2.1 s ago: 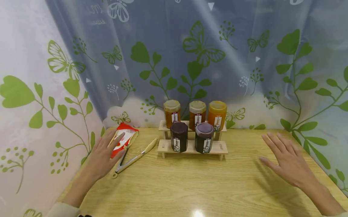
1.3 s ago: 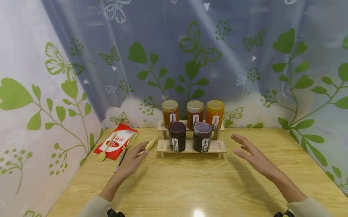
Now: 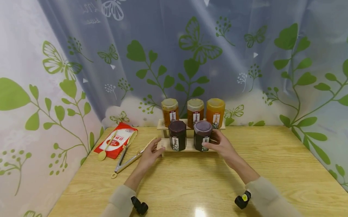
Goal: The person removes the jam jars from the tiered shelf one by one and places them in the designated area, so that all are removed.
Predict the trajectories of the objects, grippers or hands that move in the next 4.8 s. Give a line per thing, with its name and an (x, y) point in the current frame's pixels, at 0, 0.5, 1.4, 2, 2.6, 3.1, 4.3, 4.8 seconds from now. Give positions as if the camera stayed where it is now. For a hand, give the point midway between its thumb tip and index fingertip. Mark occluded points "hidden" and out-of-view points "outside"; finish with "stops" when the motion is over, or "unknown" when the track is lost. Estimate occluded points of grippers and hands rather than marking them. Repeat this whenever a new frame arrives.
dark jam jar with light purple lid: (202, 136) (202, 136) (211, 140) (231, 139) (256, 134) (270, 133) (276, 135) (276, 135)
right hand: (204, 135) (202, 134) (209, 136) (228, 135) (251, 130) (265, 127) (272, 130) (276, 132)

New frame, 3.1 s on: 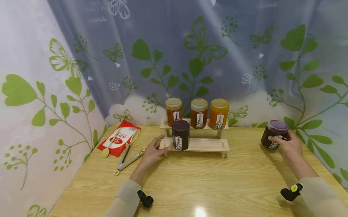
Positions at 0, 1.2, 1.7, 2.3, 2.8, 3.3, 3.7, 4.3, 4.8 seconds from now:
dark jam jar with light purple lid: (274, 135) (280, 137) stops
right hand: (269, 129) (276, 132) (280, 134) (283, 139) (272, 140) (246, 137) (228, 138) (203, 136) (191, 134)

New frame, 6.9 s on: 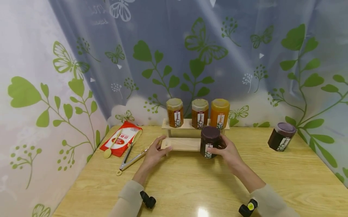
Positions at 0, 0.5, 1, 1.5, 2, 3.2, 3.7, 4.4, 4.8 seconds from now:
dark jam jar with dark purple lid: (210, 142) (231, 143) (247, 139) (252, 139) (253, 136) (254, 133) stops
right hand: (208, 139) (229, 137) (245, 134) (249, 134) (251, 130) (257, 134) (260, 137) (238, 125) (228, 118)

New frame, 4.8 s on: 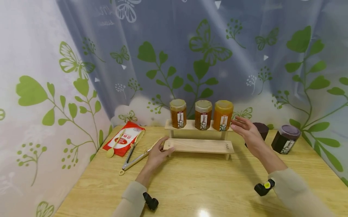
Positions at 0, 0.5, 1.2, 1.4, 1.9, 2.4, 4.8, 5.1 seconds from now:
orange jam jar with yellow lid: (223, 116) (223, 116) (223, 115) (224, 117) (229, 124) (243, 133) hidden (298, 159)
right hand: (231, 119) (225, 115) (219, 114) (220, 115) (225, 122) (238, 130) unknown

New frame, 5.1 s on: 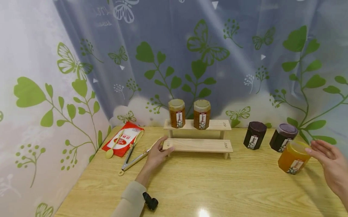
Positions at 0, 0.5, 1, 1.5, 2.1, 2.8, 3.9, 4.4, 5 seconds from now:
amber jam jar with whitish lid: (202, 115) (202, 115) (202, 115) (202, 115) (202, 115) (202, 115) (219, 129) (237, 136) (258, 148)
right hand: (305, 142) (294, 135) (254, 128) (227, 119) (208, 116) (201, 115) (217, 126) (233, 134) (251, 145)

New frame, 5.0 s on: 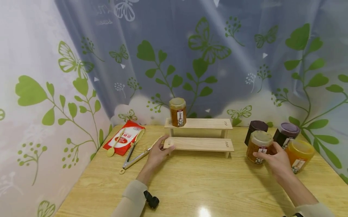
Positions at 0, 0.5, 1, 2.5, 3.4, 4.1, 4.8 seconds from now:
amber jam jar with pale yellow lid: (178, 112) (178, 112) (178, 112) (178, 112) (178, 112) (178, 113) (187, 118)
right hand: (253, 145) (254, 148) (256, 149) (238, 120) (195, 113) (178, 112) (186, 117)

